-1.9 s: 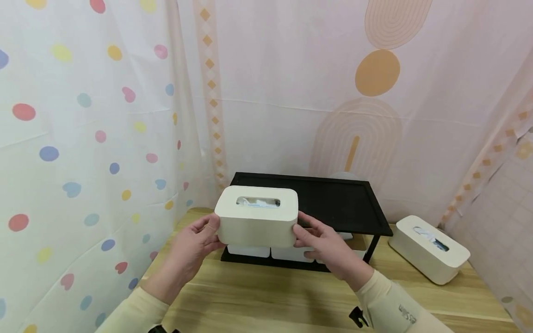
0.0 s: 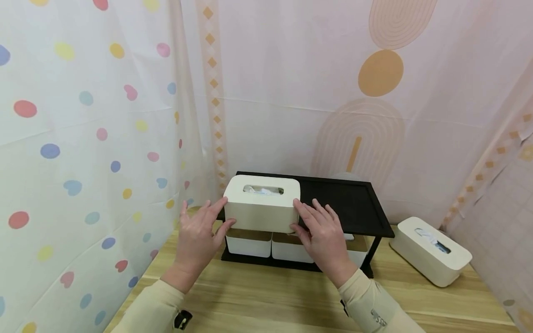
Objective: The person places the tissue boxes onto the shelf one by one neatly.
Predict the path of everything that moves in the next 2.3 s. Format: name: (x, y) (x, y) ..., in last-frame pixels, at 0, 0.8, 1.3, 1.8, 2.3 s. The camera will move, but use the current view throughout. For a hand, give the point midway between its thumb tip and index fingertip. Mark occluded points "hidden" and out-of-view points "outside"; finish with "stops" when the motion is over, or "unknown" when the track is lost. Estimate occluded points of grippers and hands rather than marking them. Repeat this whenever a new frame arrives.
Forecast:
cream tissue box: (262, 203) (257, 197) (257, 194) stops
left hand: (220, 210) (214, 203) (214, 200) stops
right hand: (280, 214) (273, 212) (271, 209) stops

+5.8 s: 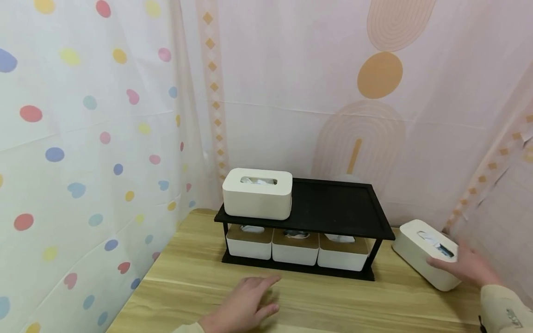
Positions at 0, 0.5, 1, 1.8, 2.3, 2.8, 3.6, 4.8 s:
cream tissue box: (429, 253) (433, 265) (424, 298) (309, 287) (309, 286) (309, 286) (308, 283) (315, 270)
left hand: (268, 288) (266, 291) (269, 296) (269, 281) (265, 270) (264, 272) (261, 271) (261, 253)
right hand: (430, 247) (435, 265) (424, 286) (328, 281) (331, 276) (332, 278) (331, 273) (344, 259)

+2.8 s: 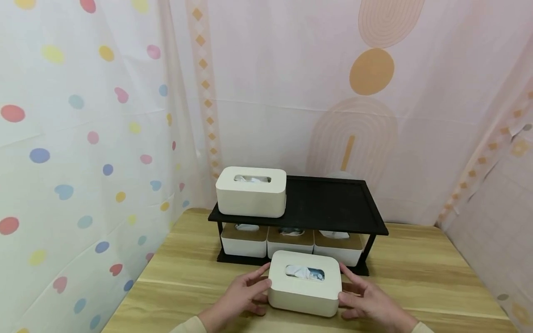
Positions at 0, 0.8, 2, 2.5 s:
cream tissue box: (304, 283) (303, 280) (309, 267) hidden
left hand: (259, 270) (256, 269) (256, 251) unknown
right hand: (327, 274) (326, 270) (339, 255) unknown

